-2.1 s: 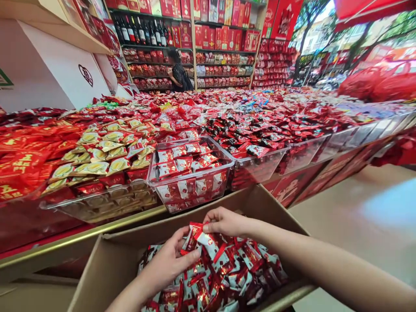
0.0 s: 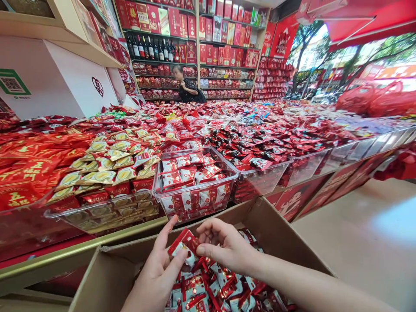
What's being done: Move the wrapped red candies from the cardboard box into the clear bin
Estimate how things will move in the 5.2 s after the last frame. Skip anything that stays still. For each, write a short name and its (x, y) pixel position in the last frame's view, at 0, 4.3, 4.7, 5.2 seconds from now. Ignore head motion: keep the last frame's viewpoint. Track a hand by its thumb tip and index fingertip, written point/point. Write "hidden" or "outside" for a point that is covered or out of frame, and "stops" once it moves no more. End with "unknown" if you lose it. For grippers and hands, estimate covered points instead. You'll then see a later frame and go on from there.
right hand: (199, 249)/(198, 236) (208, 278)/(203, 266) (208, 251)/(213, 252) (210, 259)/(202, 253)

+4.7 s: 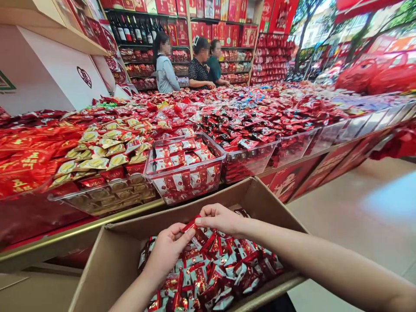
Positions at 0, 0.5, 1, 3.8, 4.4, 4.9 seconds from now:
red and white wrapped candy: (190, 228) (188, 233) (189, 243) hidden hidden hidden
left hand: (194, 229)/(195, 234) (186, 223)/(194, 221) (185, 221)/(184, 235) (192, 236)/(192, 239) (197, 229)/(200, 237) (191, 227)/(186, 213)
right hand: (196, 223)/(202, 225) (195, 228)/(190, 224) (188, 225)/(204, 238) (231, 247)/(233, 250) (196, 219)/(202, 222) (201, 219)/(193, 215)

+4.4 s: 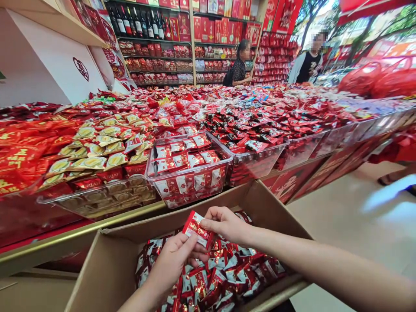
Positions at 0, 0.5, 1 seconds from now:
red and white wrapped candy: (198, 231) (197, 239) (194, 233)
left hand: (201, 236)/(204, 245) (195, 235)/(190, 219) (197, 236)/(199, 230)
right hand: (200, 225)/(206, 228) (206, 226)/(197, 221) (198, 231)/(205, 237)

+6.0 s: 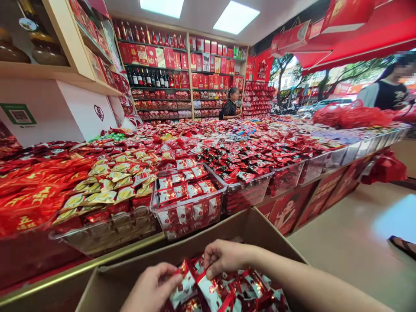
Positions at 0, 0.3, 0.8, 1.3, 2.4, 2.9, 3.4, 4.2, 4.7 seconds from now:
red and white wrapped candy: (184, 286) (192, 271) (193, 269) (194, 267) (188, 268) (206, 194) (210, 184) (214, 192) (215, 192)
left hand: (184, 272)/(183, 278) (191, 264)/(190, 269) (200, 274)/(198, 283) (202, 273)/(203, 272) (193, 266)/(192, 284) (181, 259)/(191, 270) (185, 261)/(193, 273) (190, 266)/(195, 277) (194, 269)/(194, 290)
right hand: (209, 286)/(208, 278) (198, 242)/(199, 259) (197, 240)/(207, 253) (200, 240)/(210, 255) (194, 274)/(189, 261) (215, 192)/(213, 190) (218, 177)/(213, 178) (220, 188)/(216, 186) (221, 189)/(213, 185)

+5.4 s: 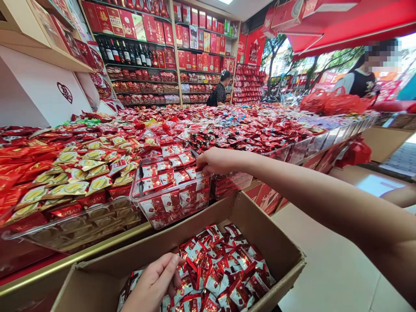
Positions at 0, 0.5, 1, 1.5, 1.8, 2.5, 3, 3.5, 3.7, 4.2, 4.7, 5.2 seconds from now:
red and white wrapped candy: (201, 179) (201, 178) (201, 178) (199, 170) stops
left hand: (182, 257)/(180, 280) (184, 259)/(181, 280) (184, 259)/(181, 282) (184, 260)/(181, 283) (185, 261)/(184, 281) (185, 263)/(185, 283) (186, 263)/(185, 285) (186, 263)/(184, 287) (185, 263)/(184, 285) (185, 265)/(186, 279) (180, 261)/(180, 243) (165, 279)/(169, 264)
right hand: (206, 172)/(200, 172) (207, 170)/(199, 171) (206, 169)/(200, 170) (203, 160)/(198, 163) (203, 161)/(197, 164) (202, 167)/(196, 168) (205, 169)/(198, 171) (206, 173)/(202, 173) (204, 167)/(199, 167) (211, 249)/(206, 247) (196, 264)/(198, 261) (214, 277)/(210, 273)

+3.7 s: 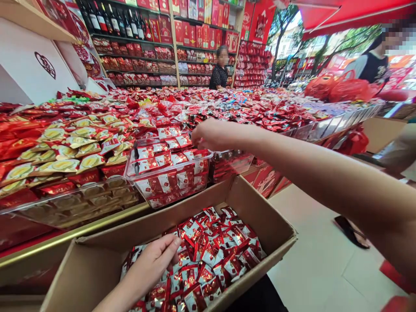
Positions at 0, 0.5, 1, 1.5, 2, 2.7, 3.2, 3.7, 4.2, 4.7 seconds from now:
red and white wrapped candy: hidden hidden hidden hidden hidden hidden (177, 239) (185, 237) (184, 234) (182, 230)
left hand: (181, 239)/(180, 257) (180, 241)/(182, 252) (176, 238)/(176, 222) (163, 253)/(166, 241) (164, 258)/(170, 247) (170, 260)/(174, 250) (183, 236)/(186, 232) (183, 237)/(181, 258) (190, 237)/(189, 255) (189, 236)/(190, 259)
right hand: (201, 147)/(196, 148) (206, 228)/(201, 226) (192, 241)/(194, 238) (208, 252)/(205, 248) (200, 268)/(195, 259) (213, 224)/(218, 217) (192, 229)/(179, 231) (179, 214)/(195, 224) (181, 209)/(196, 219) (181, 211)/(192, 219)

